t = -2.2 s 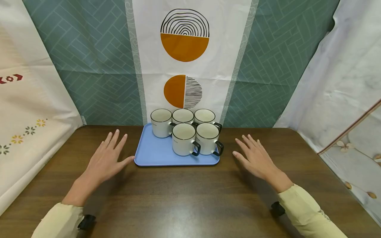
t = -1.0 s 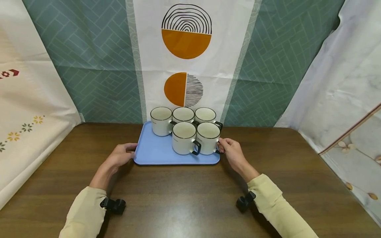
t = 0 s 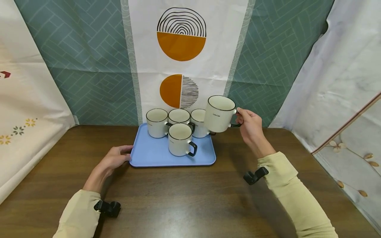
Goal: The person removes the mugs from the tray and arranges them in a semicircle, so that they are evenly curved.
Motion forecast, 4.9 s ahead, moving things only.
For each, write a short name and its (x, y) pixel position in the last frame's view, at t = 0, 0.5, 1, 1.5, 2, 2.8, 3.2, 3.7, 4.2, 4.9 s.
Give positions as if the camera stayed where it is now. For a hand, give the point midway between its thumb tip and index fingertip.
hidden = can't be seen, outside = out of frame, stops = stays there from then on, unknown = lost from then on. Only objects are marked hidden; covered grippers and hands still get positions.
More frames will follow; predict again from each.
white mug with black handle: (219, 114) (229, 108) (230, 118) (226, 124) stops
right hand: (237, 112) (245, 107) (244, 117) (239, 123) (238, 124) (238, 112) (219, 120) (198, 137) (189, 144) (187, 147)

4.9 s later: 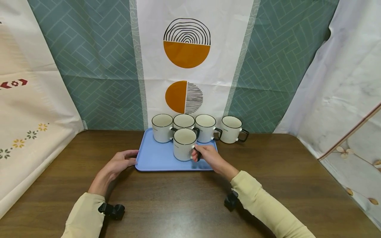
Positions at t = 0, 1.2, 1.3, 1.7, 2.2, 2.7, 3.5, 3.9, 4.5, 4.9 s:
white mug with black handle: (185, 144) (194, 141) (198, 135) (224, 108) (245, 106) (259, 112) (255, 131) (252, 132) stops
right hand: (191, 151) (211, 141) (216, 135) (241, 110) (260, 108) (272, 115) (267, 133) (262, 136) stops

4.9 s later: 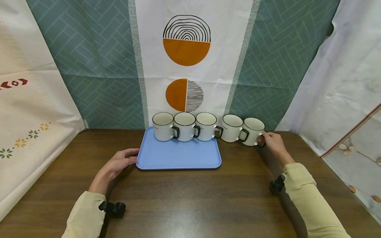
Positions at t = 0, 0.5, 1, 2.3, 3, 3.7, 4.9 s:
white mug with black handle: (206, 126) (206, 126) (206, 126) (204, 126) (209, 125) (225, 119) (282, 123)
right hand: (261, 135) (260, 121) (230, 124) (212, 130) (220, 125) (243, 120) (301, 125)

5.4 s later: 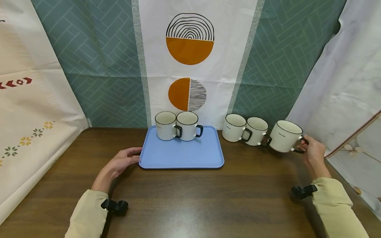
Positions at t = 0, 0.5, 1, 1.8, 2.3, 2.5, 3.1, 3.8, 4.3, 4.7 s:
white mug with black handle: (285, 136) (279, 142) (276, 144) stops
white mug with black handle: (188, 126) (188, 126) (188, 126) (188, 126) (188, 126) (188, 126) (188, 126) (187, 126) (189, 127) (198, 131)
right hand: (303, 137) (296, 143) (289, 149) (283, 152) unknown

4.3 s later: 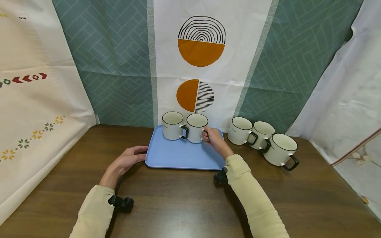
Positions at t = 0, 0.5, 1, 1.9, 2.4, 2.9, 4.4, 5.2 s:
white mug with black handle: (196, 128) (205, 132) (220, 132) (258, 158) (275, 166) (279, 167) stops
right hand: (204, 132) (214, 133) (234, 135) (278, 165) (298, 174) (303, 175) (263, 140) (192, 126)

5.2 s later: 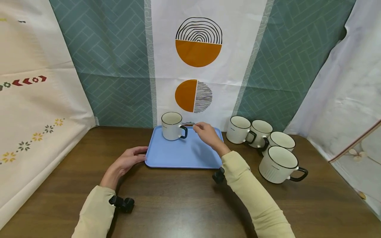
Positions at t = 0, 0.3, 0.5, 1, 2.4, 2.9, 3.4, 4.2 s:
white mug with black handle: (171, 126) (171, 126) (172, 126) (174, 128) (206, 136) (233, 153) (249, 170) (261, 175)
right hand: (191, 126) (183, 126) (179, 130) (177, 134) (218, 143) (248, 161) (269, 178) (281, 186)

